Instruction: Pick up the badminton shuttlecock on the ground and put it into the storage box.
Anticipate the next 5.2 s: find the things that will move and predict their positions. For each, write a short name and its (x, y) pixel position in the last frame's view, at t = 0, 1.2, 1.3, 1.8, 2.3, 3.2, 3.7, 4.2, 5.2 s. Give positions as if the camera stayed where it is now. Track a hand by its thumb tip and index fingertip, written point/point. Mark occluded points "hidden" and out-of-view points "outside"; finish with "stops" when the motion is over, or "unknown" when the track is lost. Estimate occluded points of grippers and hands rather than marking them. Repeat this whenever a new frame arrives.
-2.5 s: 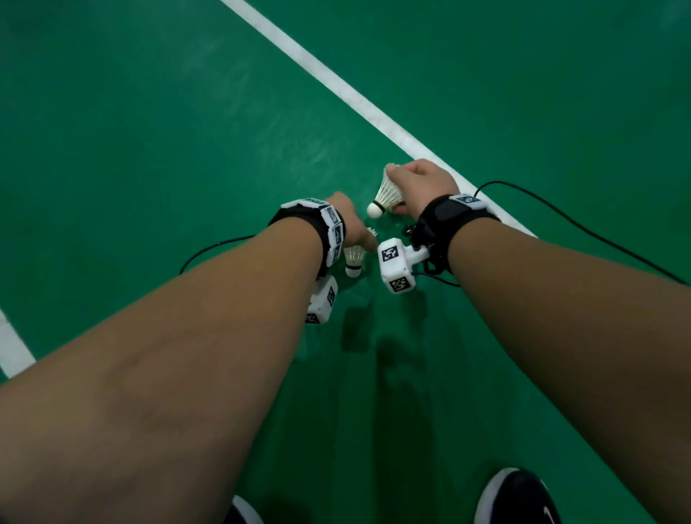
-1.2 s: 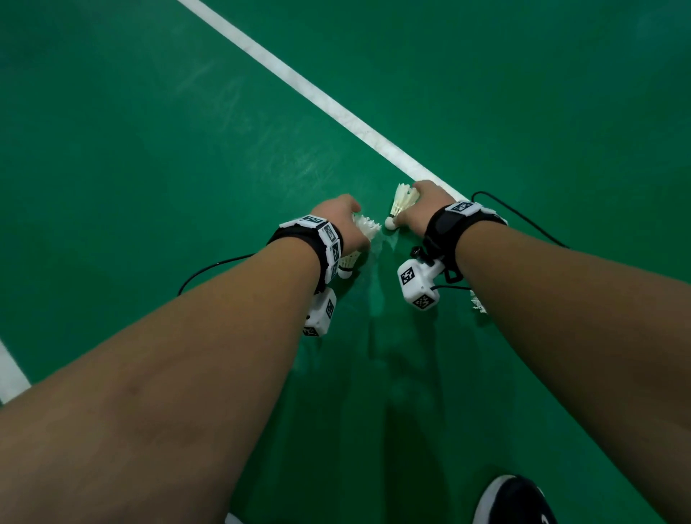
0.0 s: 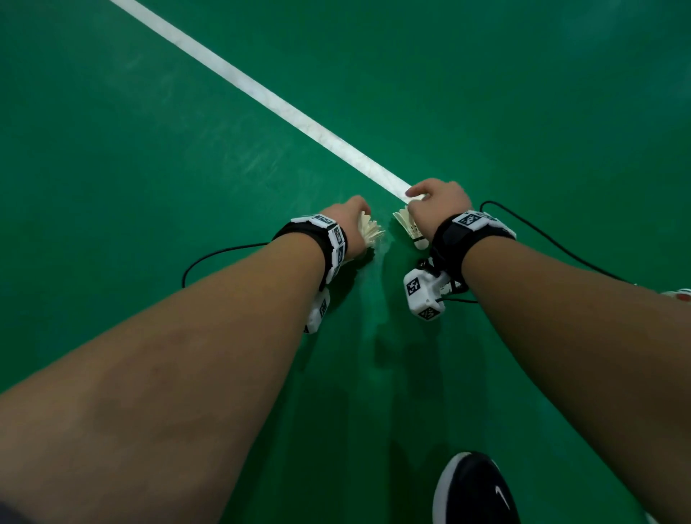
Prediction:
white feather shuttlecock: (410, 225) (353, 222) (358, 224) (394, 247) (391, 249) hidden hidden hidden hidden
white feather shuttlecock: (429, 275) (429, 275) (429, 275) (429, 275) (439, 253) (370, 209) (360, 212) hidden hidden
left hand: (356, 247)/(364, 212) (343, 249)/(348, 198) (344, 250)/(357, 194) (374, 265)/(400, 222) (371, 268)/(396, 223) (354, 251)/(358, 192) (349, 290)/(347, 225) unknown
right hand: (418, 203)/(408, 193) (355, 220)/(361, 227) (360, 222)/(366, 228) (433, 205)/(434, 216) (416, 229)/(436, 241) (365, 180)/(367, 213) (361, 249)/(359, 253) outside unknown

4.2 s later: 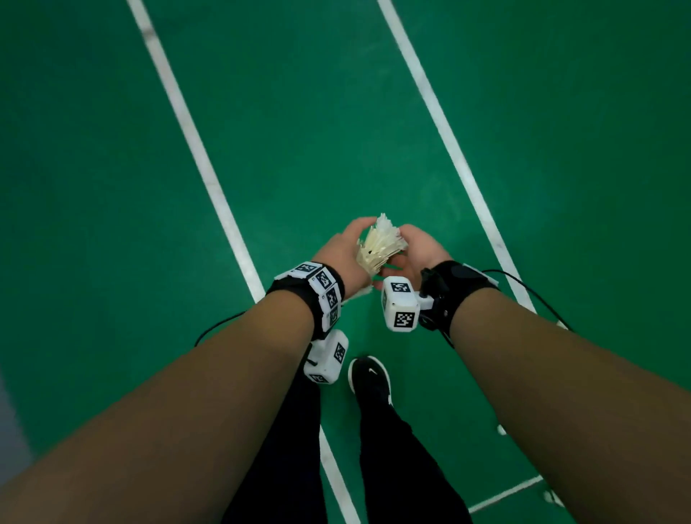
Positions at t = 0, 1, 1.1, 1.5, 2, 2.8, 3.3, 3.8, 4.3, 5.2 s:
white feather shuttlecock: (382, 240) outside outside outside outside outside hidden hidden hidden hidden
left hand: (364, 278)/(376, 220) outside outside outside outside outside outside outside outside (526, 518)/outside
right hand: (389, 233)/(382, 245) outside outside outside outside outside outside outside outside outside

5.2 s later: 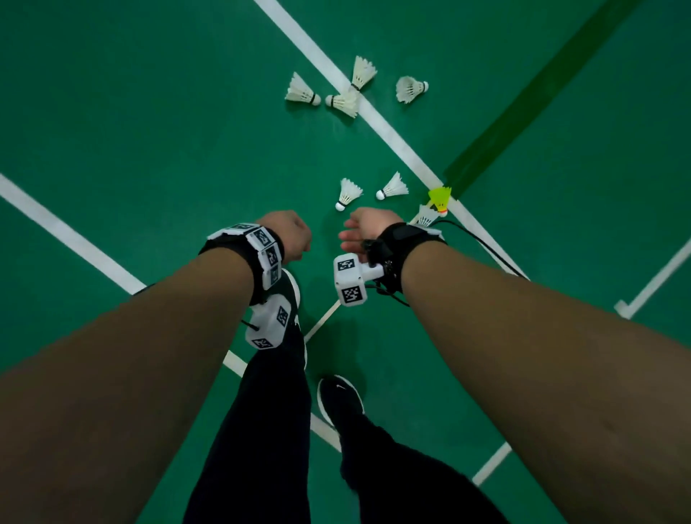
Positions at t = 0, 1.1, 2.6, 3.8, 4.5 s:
white feather shuttlecock: (348, 193) (361, 200) hidden hidden hidden
white feather shuttlecock: (393, 187) (390, 192) (401, 225) (396, 228) hidden
yellow plastic shuttlecock: (439, 199) (439, 199) (444, 213) (427, 199) (405, 221)
white plastic shuttlecock: (426, 216) (426, 216) (426, 216) (416, 208) (398, 229)
left hand: (304, 234)/(309, 245) (350, 213)/(338, 204) (391, 239)/(394, 212) (384, 240)/(392, 214) (389, 247)/(397, 215)
right hand: (356, 217)/(348, 227) (394, 197)/(392, 194) (451, 215)/(451, 216) (425, 202)/(428, 206) (410, 219)/(409, 218)

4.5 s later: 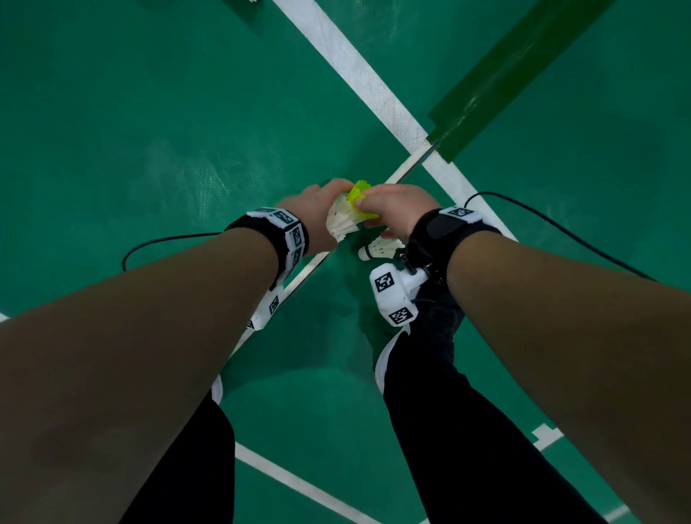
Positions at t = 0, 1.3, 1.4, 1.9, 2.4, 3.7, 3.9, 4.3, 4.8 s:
yellow plastic shuttlecock: (360, 199) (338, 241) (335, 241) (224, 182) outside outside outside outside outside
white plastic shuttlecock: (343, 216) (330, 256) (328, 257) (210, 218) outside outside outside outside hidden
white feather shuttlecock: (380, 248) (379, 216) (371, 208) (190, 143) outside outside outside outside outside
left hand: (330, 244)/(347, 189) (306, 279)/(337, 222) (303, 282)/(334, 219) (188, 277)/(167, 121) outside outside outside outside outside
right hand: (357, 203)/(355, 202) (389, 222)/(387, 224) (381, 213)/(383, 217) (177, 138)/(216, 169) unknown

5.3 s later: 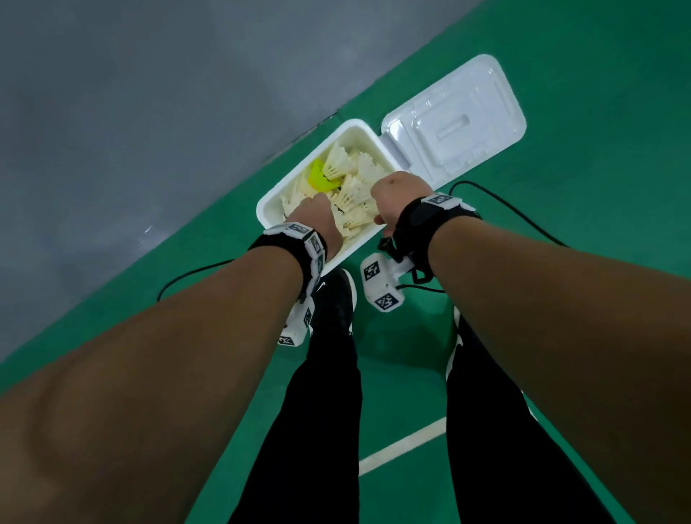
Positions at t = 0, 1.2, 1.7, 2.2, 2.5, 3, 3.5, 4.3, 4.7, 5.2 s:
left hand: (326, 230)/(325, 211) outside outside outside outside outside outside outside outside outside
right hand: (377, 191)/(377, 192) outside outside outside outside outside outside outside outside outside

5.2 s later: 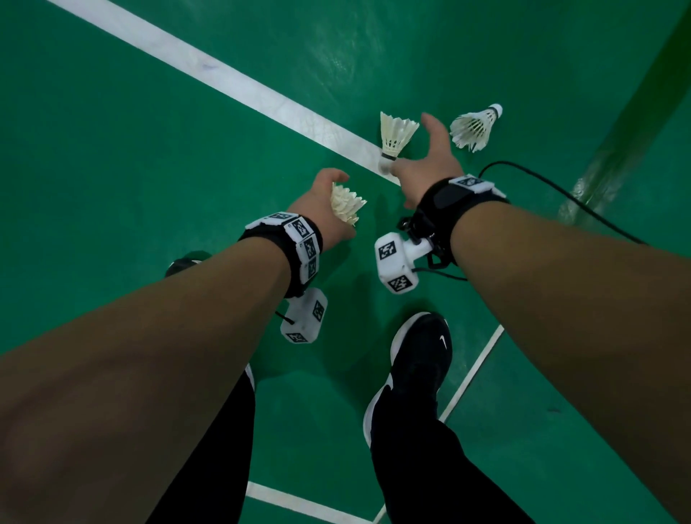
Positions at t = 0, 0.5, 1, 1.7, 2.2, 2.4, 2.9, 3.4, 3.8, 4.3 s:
white feather shuttlecock: (395, 137) (379, 173) (382, 177) (395, 182) (373, 181) (345, 202) (226, 176) hidden hidden hidden
white shuttlecock with red-lit cork: (475, 127) (475, 127) (475, 127) (475, 127) (428, 135) (383, 136) (261, 135) (129, 221) outside outside
left hand: (350, 232)/(344, 179) (345, 228)/(342, 173) (381, 216)/(382, 147) (388, 221)/(397, 155) (359, 220)/(371, 155) (332, 236)/(340, 175) (191, 234)/(200, 134) (33, 333)/(21, 194) outside outside
right hand: (395, 162)/(425, 110) (386, 172)/(388, 174) (388, 165)/(394, 186) (470, 184)/(466, 148) (457, 170)/(444, 156) (424, 178)/(388, 159) (269, 177)/(252, 201) (6, 226)/(103, 269) outside outside

